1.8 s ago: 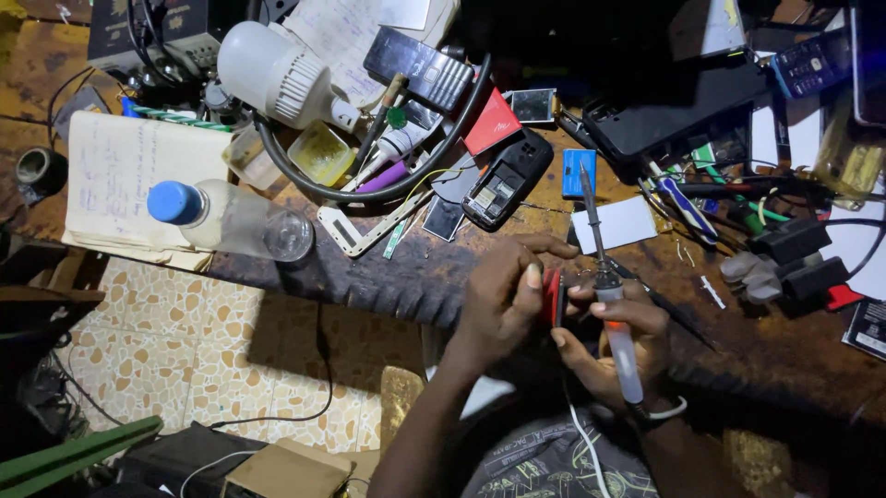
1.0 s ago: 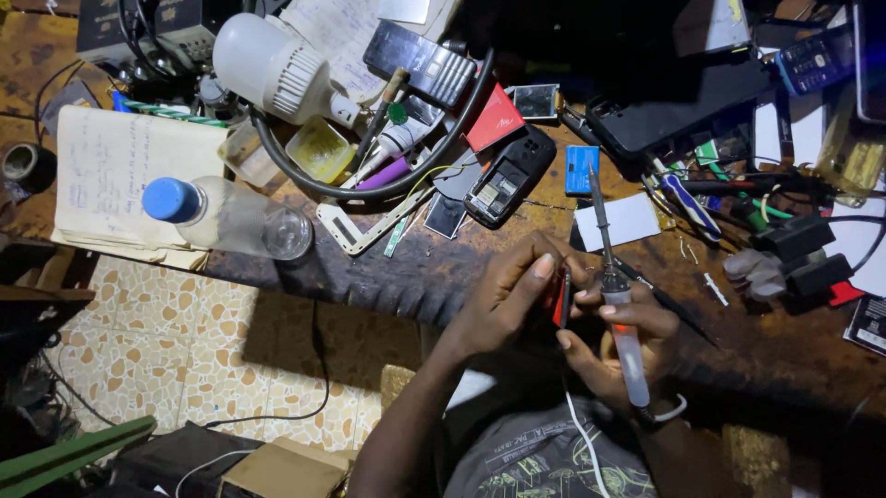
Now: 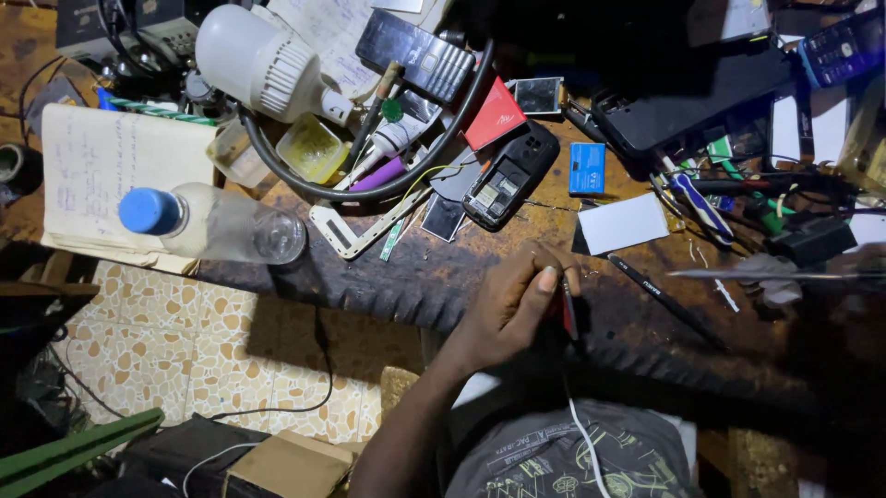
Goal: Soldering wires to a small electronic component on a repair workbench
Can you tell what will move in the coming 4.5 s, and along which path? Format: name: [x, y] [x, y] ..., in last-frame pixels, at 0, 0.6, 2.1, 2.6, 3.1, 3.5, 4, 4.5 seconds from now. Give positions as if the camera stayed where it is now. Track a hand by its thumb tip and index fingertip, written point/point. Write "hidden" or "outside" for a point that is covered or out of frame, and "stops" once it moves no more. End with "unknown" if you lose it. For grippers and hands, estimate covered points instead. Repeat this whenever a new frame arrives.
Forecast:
soldering iron with translucent grey handle: [851, 277] [631, 271] hidden [779, 275] [759, 275] stops
red phone battery with yellow edge: [569, 307] [570, 314] [590, 308] stops
left hand: [549, 272]/[560, 292] [553, 278]/[567, 291] [579, 278]/[583, 286] [575, 284]/[582, 288] stops
right hand: outside [574, 297]/[623, 286] unknown

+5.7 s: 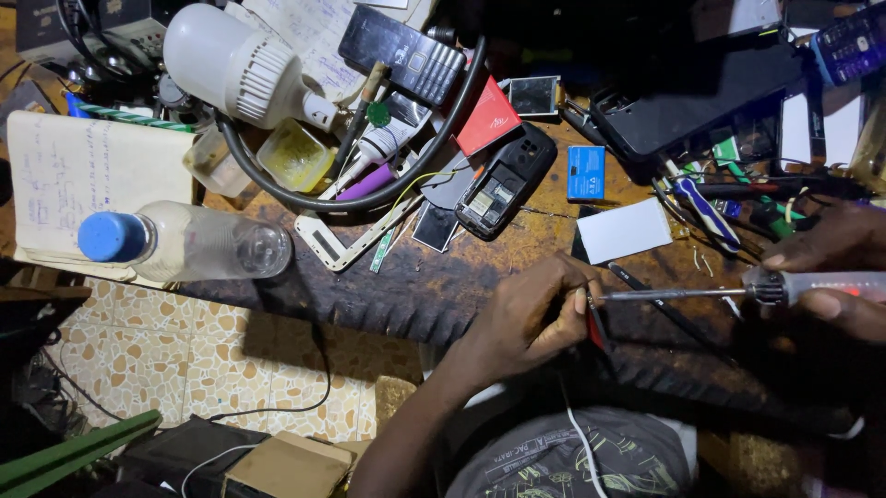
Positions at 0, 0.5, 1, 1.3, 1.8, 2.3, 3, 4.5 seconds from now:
soldering iron with translucent grey handle: [782, 288] [790, 288] [837, 278] [827, 347] [747, 397] [719, 369] [723, 374] [738, 391]
red phone battery with yellow edge: [595, 325] [596, 325] [588, 318] [595, 323] [563, 328] [533, 325] [516, 323] [516, 323]
left hand: [582, 293]/[593, 299] [584, 297]/[593, 299] [628, 363]/[564, 290] [632, 373]/[589, 267] [614, 364]/[580, 273] [570, 374]/[548, 298] [536, 276]/[544, 249] [562, 276]/[554, 262]
right hand: [806, 296]/[785, 261] [811, 289]/[786, 256] outside/[867, 395] [827, 386]/[798, 383] [739, 424]/[777, 395] [709, 388]/[741, 364] [719, 391]/[747, 368] [743, 444]/[767, 395]

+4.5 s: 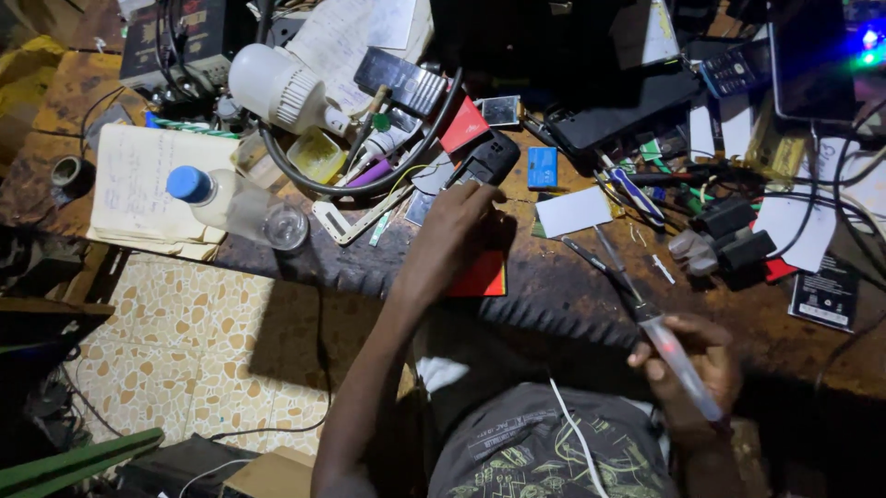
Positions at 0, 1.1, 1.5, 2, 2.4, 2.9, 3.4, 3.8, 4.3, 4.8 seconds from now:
soldering iron with translucent grey handle: [652, 324] [648, 328] [635, 322] [666, 318] [666, 313] [665, 306] [627, 303] [637, 300] [642, 297] [640, 325]
short thin wire: hidden [603, 360] [595, 357] [604, 351] [568, 316] [592, 323] [591, 335] [595, 335] [581, 328] [547, 253]
left hand: [507, 227]/[499, 214] [602, 366]/[600, 368] [594, 366]/[591, 355] [590, 352]/[586, 343] [569, 319]/[568, 314] [576, 329]/[570, 320] [594, 350]/[580, 311] [587, 341]/[592, 330] [568, 323]/[567, 323] [538, 264]/[531, 257]
right hand: [655, 363]/[676, 327] [613, 369]/[639, 355] [603, 362]/[633, 348] [624, 353]/[667, 354] [658, 352]/[650, 341] [664, 358]/[670, 323] [594, 344]/[630, 313] [605, 344]/[641, 315] [611, 338]/[645, 315] [645, 349]/[664, 323]

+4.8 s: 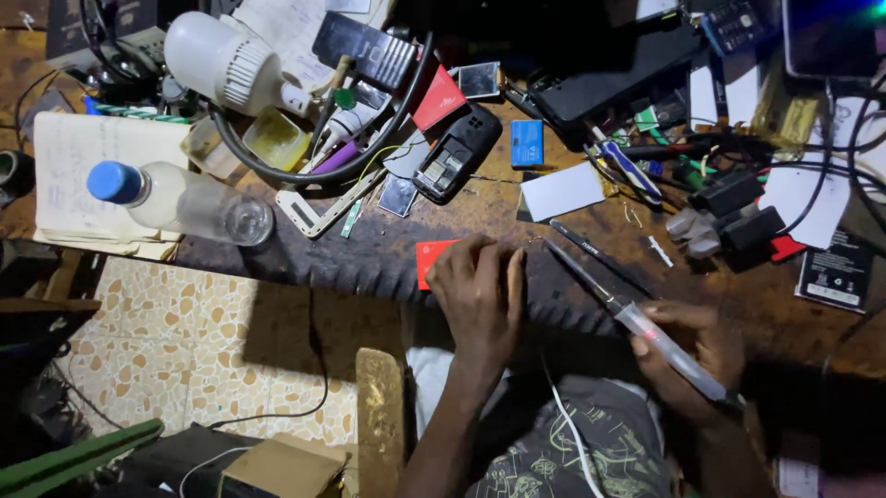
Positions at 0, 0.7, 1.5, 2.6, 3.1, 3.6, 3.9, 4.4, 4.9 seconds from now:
soldering iron with translucent grey handle: [631, 318] [612, 318] stops
right hand: [636, 343]/[657, 316] [620, 344]/[631, 315] [615, 341]/[628, 317] stops

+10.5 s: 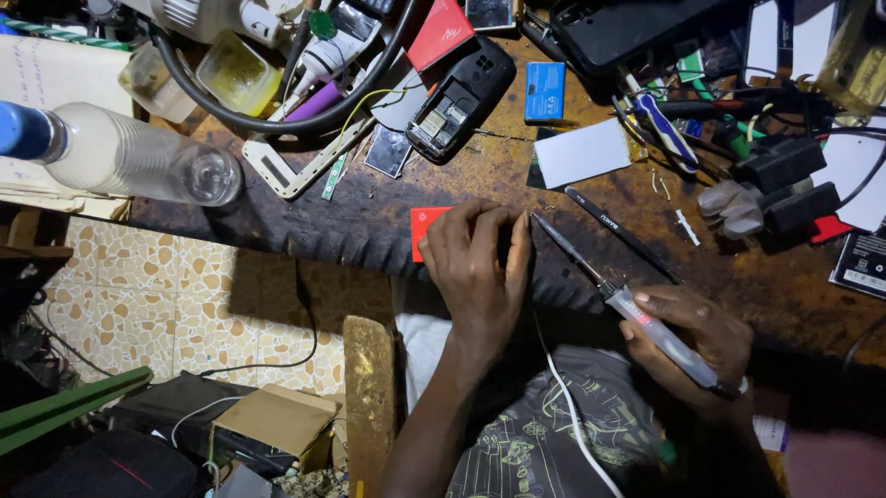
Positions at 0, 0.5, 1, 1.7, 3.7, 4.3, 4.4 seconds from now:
soldering iron with translucent grey handle: [622, 300] [623, 302] [621, 301] [623, 300] [689, 299] [635, 305] [629, 305]
short thin wire: [530, 212] [529, 212] [529, 213] [530, 212] [528, 253] [584, 350] [576, 350]
left hand: [522, 218]/[510, 215] [522, 219]/[508, 216] [519, 221]/[508, 217] [522, 218]/[511, 216] [517, 259]/[511, 255] [574, 364]/[570, 351] [562, 360]/[560, 348]
right hand: [626, 327]/[640, 299] [626, 330]/[641, 302] [626, 330]/[640, 300] [629, 328]/[643, 299] [708, 323]/[665, 322] [594, 352]/[641, 338] [590, 350]/[636, 340]

